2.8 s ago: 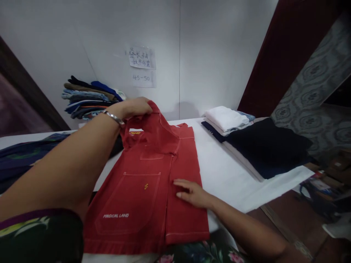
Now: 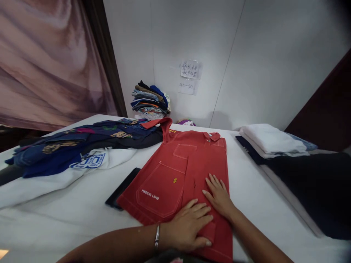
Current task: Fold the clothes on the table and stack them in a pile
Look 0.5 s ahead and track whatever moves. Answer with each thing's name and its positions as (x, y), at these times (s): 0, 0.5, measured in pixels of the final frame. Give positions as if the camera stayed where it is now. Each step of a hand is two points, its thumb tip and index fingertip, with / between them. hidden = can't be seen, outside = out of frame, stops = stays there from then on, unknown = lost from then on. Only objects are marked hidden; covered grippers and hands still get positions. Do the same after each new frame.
left hand: (211, 247)/(215, 218) (177, 152)/(179, 150)
right hand: (203, 191)/(205, 179) (196, 188)/(199, 175)

